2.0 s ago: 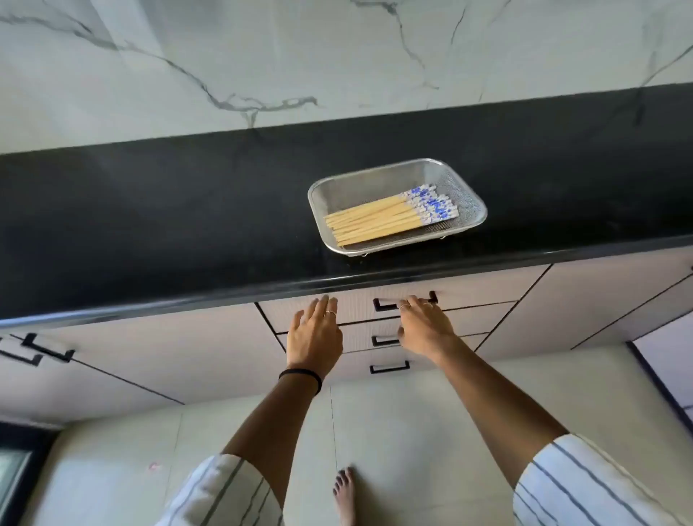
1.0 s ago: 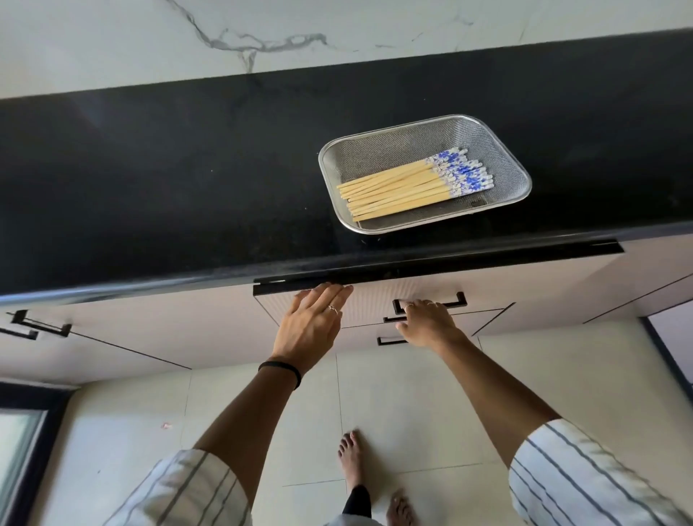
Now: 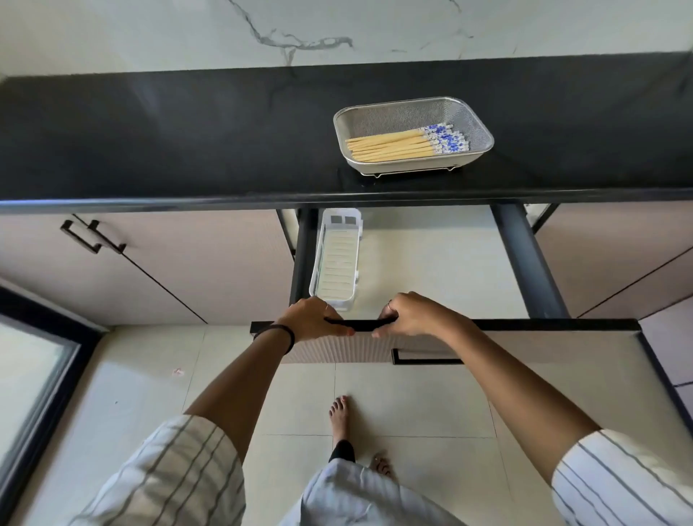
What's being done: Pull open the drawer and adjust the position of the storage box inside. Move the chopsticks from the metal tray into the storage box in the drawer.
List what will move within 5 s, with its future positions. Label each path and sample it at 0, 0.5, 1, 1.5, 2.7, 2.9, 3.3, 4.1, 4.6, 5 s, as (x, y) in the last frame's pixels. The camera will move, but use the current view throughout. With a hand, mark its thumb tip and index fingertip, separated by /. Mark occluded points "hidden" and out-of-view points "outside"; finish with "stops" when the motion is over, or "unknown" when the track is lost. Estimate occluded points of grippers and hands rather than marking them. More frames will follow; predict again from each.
kitchen drawer with black handle: (424, 284) (432, 319) (434, 337) (429, 324) stops
white slotted plastic storage box: (338, 258) (338, 258) (338, 258) (335, 322) stops
bunch of blue-patterned wooden chopsticks: hidden hidden hidden hidden hidden hidden hidden hidden (407, 152) (408, 113)
left hand: (352, 331)/(342, 330) (355, 407)/(345, 395) (360, 444)/(350, 431) (318, 382)/(313, 345) (360, 196)/(340, 170) (369, 182)/(356, 152) (349, 169)/(342, 155) (348, 182)/(333, 145) (351, 208)/(332, 143) (349, 212)/(334, 144)
right hand: (372, 338)/(380, 330) (380, 408)/(388, 394) (374, 438)/(387, 429) (356, 343)/(357, 325) (419, 185)/(423, 157) (416, 183)/(420, 146) (405, 167)/(396, 162) (418, 163)/(415, 155) (425, 150)/(414, 151) (422, 126)/(417, 118)

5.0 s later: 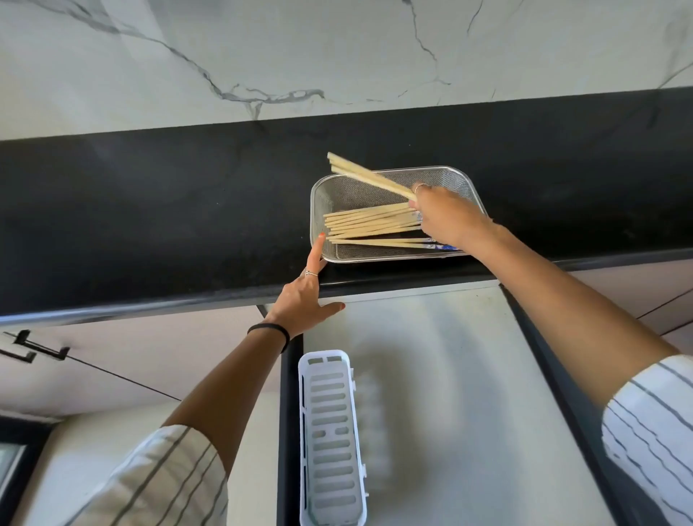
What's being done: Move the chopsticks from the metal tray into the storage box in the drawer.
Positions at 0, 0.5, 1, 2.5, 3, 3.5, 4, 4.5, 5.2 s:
bunch of blue-patterned wooden chopsticks: (403, 192) (386, 407) (338, 439) (315, 442) stops
left hand: (343, 305)/(320, 234) (319, 295)/(309, 233) (313, 296)/(311, 236) (318, 296)/(311, 238) (318, 296)/(309, 238) (318, 297)/(309, 238) (322, 296)/(310, 237) (329, 297)/(310, 236) (332, 299)/(314, 237)
right hand: (421, 207)/(413, 196) (388, 419)/(382, 431) (339, 449)/(325, 451) (331, 460)/(322, 425) (333, 461)/(326, 433) (332, 466)/(327, 444) (343, 374)/(338, 358) (418, 217)/(416, 197) (417, 240)/(413, 235)

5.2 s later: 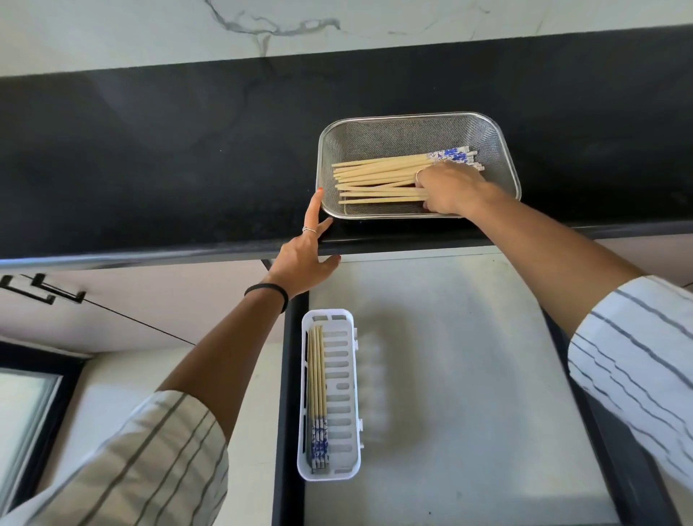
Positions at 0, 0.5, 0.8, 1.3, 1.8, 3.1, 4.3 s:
bunch of blue-patterned wooden chopsticks: (414, 191) (415, 154) (407, 187) (355, 412) (332, 395) stops
left hand: (337, 257)/(319, 189) (336, 257)/(318, 189) (332, 258)/(317, 188) (323, 256)/(316, 189) stops
right hand: (432, 197)/(428, 191) (441, 165)/(428, 156) (401, 210)/(394, 218) (348, 420)/(348, 425) (335, 406)/(329, 407) (339, 409)/(346, 373) (334, 449)/(338, 415)

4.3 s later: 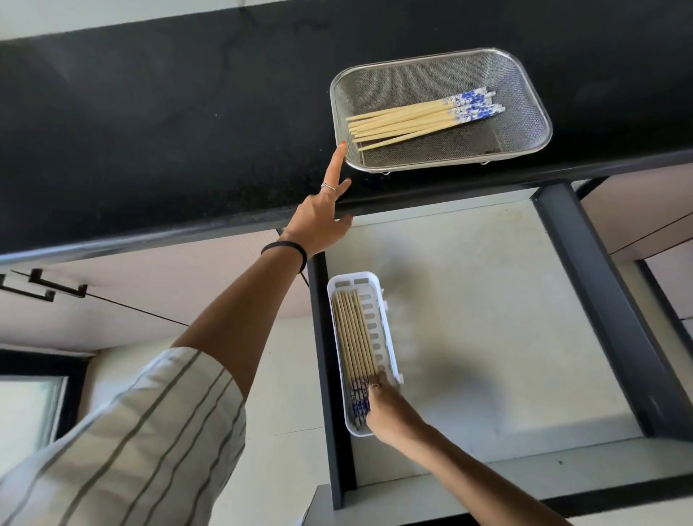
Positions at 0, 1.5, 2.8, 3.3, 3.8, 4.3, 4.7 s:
right hand: (377, 406)/(374, 374) (345, 336)/(347, 304) (374, 407)/(368, 365) (365, 425)/(362, 412) (376, 410)/(355, 384) (372, 397)/(355, 370) (371, 378)/(362, 342)

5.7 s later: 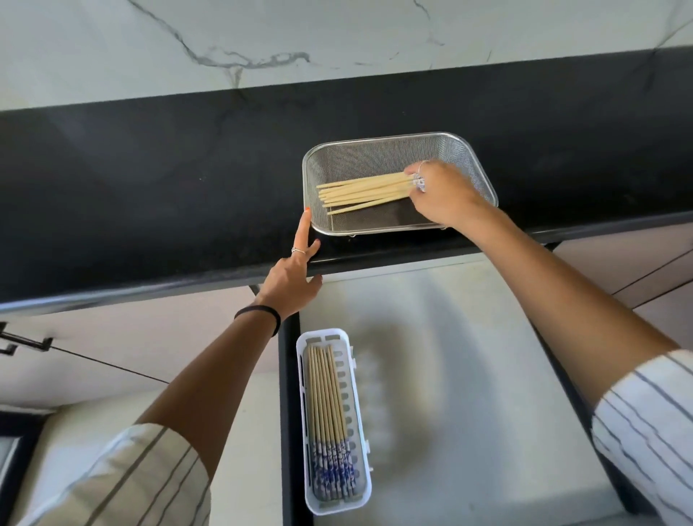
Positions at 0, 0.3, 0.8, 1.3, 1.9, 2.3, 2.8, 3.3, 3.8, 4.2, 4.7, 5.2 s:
bunch of blue-patterned wooden chopsticks: hidden hidden (396, 194) (394, 188) (390, 151) (405, 308) (339, 426) (340, 412) stops
right hand: (412, 187)/(407, 167) (413, 210)/(403, 172) (421, 195)/(399, 173) (419, 192)/(397, 173) (415, 162)/(400, 152) (401, 329)/(392, 330) (340, 437)/(337, 425) (346, 404)/(343, 394) (340, 412)/(340, 379) (346, 448)/(316, 407) (342, 449)/(331, 404) (337, 445)/(330, 421)

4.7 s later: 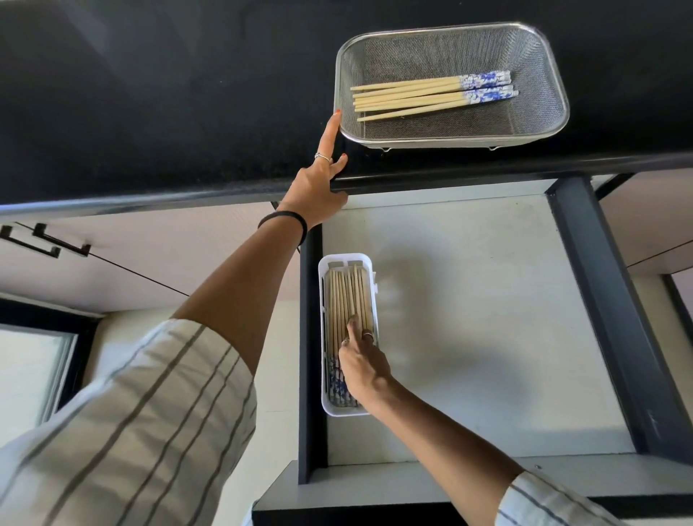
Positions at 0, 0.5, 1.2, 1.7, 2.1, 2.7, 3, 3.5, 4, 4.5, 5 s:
bunch of blue-patterned wooden chopsticks: hidden hidden hidden hidden hidden hidden (437, 100) (433, 81) (432, 117) (378, 343) (349, 340)
right hand: (357, 368)/(349, 328) (353, 364)/(347, 343) (351, 355)/(342, 322) (352, 355)/(355, 324) (344, 351)/(351, 320) (454, 87)/(455, 71) (448, 125)/(443, 88) (457, 87)/(439, 71) (424, 129)/(411, 147) (369, 338)/(363, 343) (347, 350)/(340, 348)

